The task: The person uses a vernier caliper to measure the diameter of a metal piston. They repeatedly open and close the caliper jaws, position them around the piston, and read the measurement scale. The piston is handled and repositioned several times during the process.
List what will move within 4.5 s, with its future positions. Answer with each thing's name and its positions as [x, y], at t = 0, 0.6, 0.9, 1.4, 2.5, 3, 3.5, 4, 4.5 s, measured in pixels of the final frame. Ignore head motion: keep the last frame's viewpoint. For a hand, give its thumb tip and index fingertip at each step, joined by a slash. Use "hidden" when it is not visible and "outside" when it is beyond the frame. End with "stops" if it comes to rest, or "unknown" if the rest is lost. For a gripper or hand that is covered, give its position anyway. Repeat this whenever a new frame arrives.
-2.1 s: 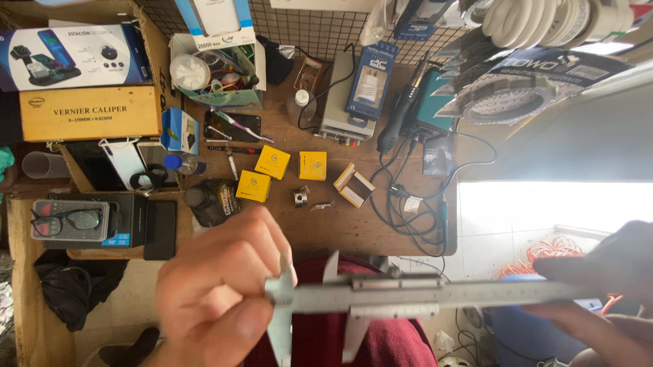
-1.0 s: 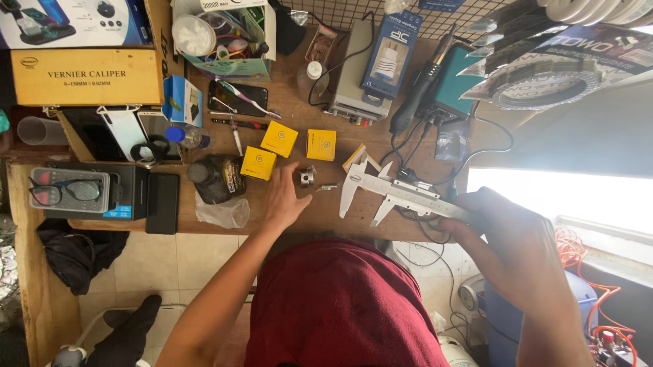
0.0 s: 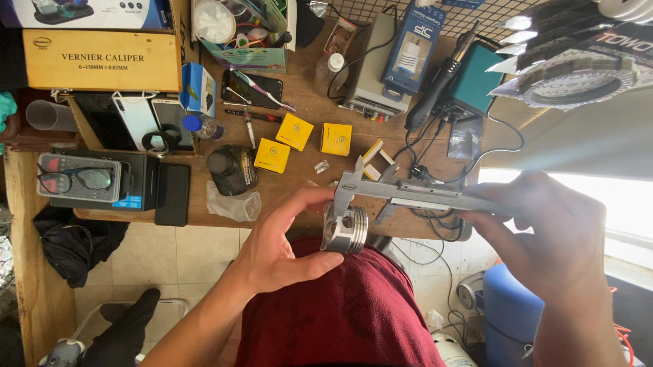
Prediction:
steel vernier caliper: [428, 197] [419, 212] [421, 215] stops
metal piston: [345, 229] [330, 237] [333, 237] [332, 238] [324, 249] stops
left hand: [335, 256]/[340, 196] [318, 266]/[326, 204] [321, 266]/[329, 202] [320, 267]/[329, 204] [312, 279]/[317, 215] stops
right hand: [467, 209]/[476, 195] [452, 221]/[464, 213] [452, 225]/[463, 217] [453, 226]/[464, 217] [441, 230]/[457, 216] [440, 228]/[454, 213] [441, 225]/[453, 213] [439, 226]/[453, 212] [442, 220]/[457, 216]

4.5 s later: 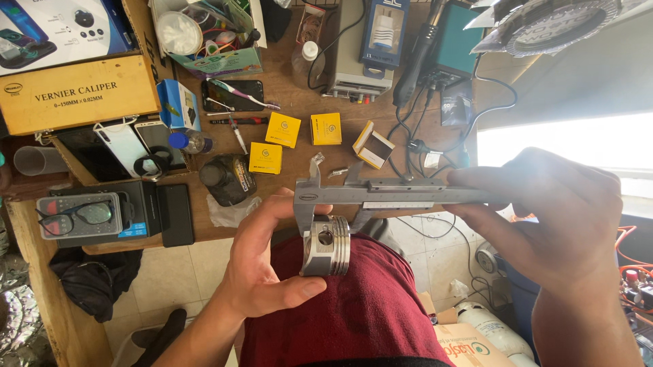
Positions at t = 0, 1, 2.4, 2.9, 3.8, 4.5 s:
left hand: [319, 280]/[319, 211] [320, 282]/[317, 213] [321, 281]/[320, 211] [321, 282]/[320, 212] [315, 295]/[314, 220] [317, 289]/[315, 214]
right hand: [443, 193]/[456, 187] [445, 196]/[455, 188] [448, 196]/[460, 187] [449, 200]/[462, 188] [449, 207]/[464, 176] [454, 201]/[465, 172]

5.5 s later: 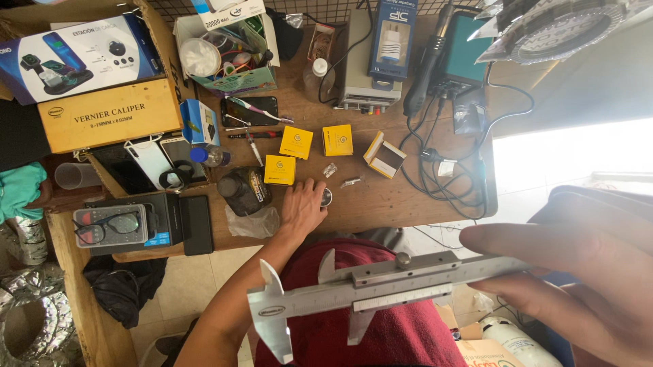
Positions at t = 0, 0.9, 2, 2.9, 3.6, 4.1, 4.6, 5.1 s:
steel vernier caliper: [434, 276] [375, 215] [373, 201] [401, 257] [404, 277] [397, 281] stops
metal piston: [323, 197] [303, 194] stops
left hand: [324, 209]/[319, 191] [235, 208]/[333, 193] [259, 189]/[321, 173] [239, 252]/[346, 208] [242, 268]/[314, 307] [233, 273]/[311, 316] [231, 279]/[307, 324] [229, 272]/[306, 326]
right hand: [489, 287]/[470, 226] [418, 221]/[418, 200] [408, 325]/[410, 333] [523, 247]/[480, 288] [532, 263]/[502, 309] [523, 261]/[483, 313] [515, 256]/[486, 310] [516, 257]/[490, 312]

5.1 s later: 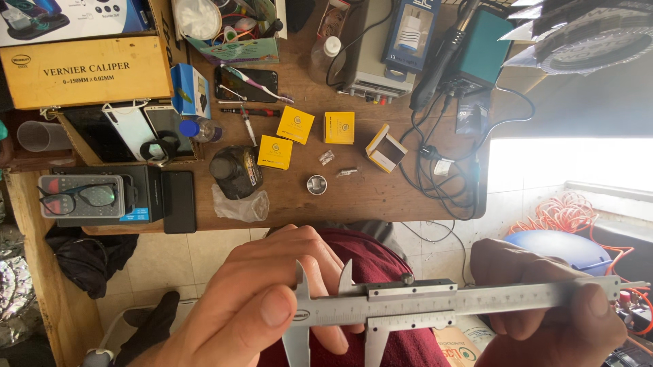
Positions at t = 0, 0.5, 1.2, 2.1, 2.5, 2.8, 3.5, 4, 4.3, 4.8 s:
steel vernier caliper: [449, 302] [446, 315] [445, 313] [441, 310] [445, 310] [443, 309] [451, 317] [452, 318] [450, 317] [449, 313]
left hand: [283, 297]/[340, 344] [276, 304]/[332, 353] [272, 310]/[319, 347] [275, 311]/[313, 348] [273, 324]/[318, 355] [274, 331]/[305, 346] [280, 333]/[316, 358] [282, 323]/[319, 357] [278, 326]/[318, 359] [282, 319]/[320, 360]
right hand: [587, 292]/[528, 337] [589, 311]/[521, 344] [575, 306]/[549, 330] [576, 302]/[541, 323] [582, 294]/[543, 316] [566, 289]/[518, 309] [595, 304]/[571, 322] [590, 310]/[559, 336] [594, 303]/[581, 328] [597, 304]/[569, 327]

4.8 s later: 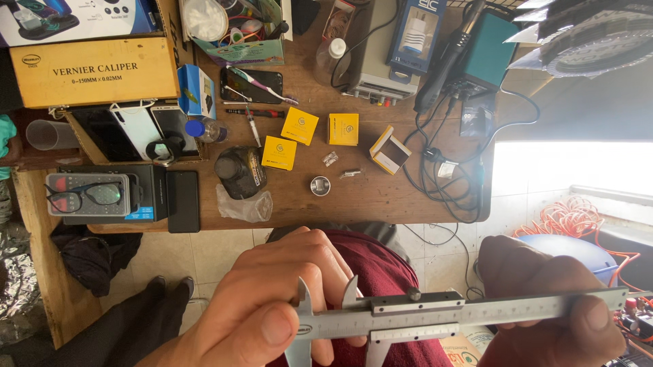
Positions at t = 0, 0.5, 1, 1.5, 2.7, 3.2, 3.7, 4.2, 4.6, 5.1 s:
steel vernier caliper: [453, 314] [455, 318] [456, 320] [458, 319] [454, 325] [458, 323] [452, 304] stops
left hand: [289, 315]/[324, 358] [286, 317]/[329, 364] [286, 316]/[326, 360] [286, 318]/[329, 362] [281, 331]/[312, 351] [286, 333]/[315, 355] [297, 300]/[324, 334] [300, 306]/[313, 317] [307, 308]/[312, 320] [301, 296]/[317, 310]
right hand: [603, 307]/[574, 330] [606, 312]/[573, 325] [603, 313]/[534, 331] [618, 315]/[538, 337] [599, 313]/[528, 335] [604, 306]/[533, 326] [593, 303]/[529, 319] [587, 288]/[530, 307] [592, 289]/[534, 307] [589, 295]/[530, 315]

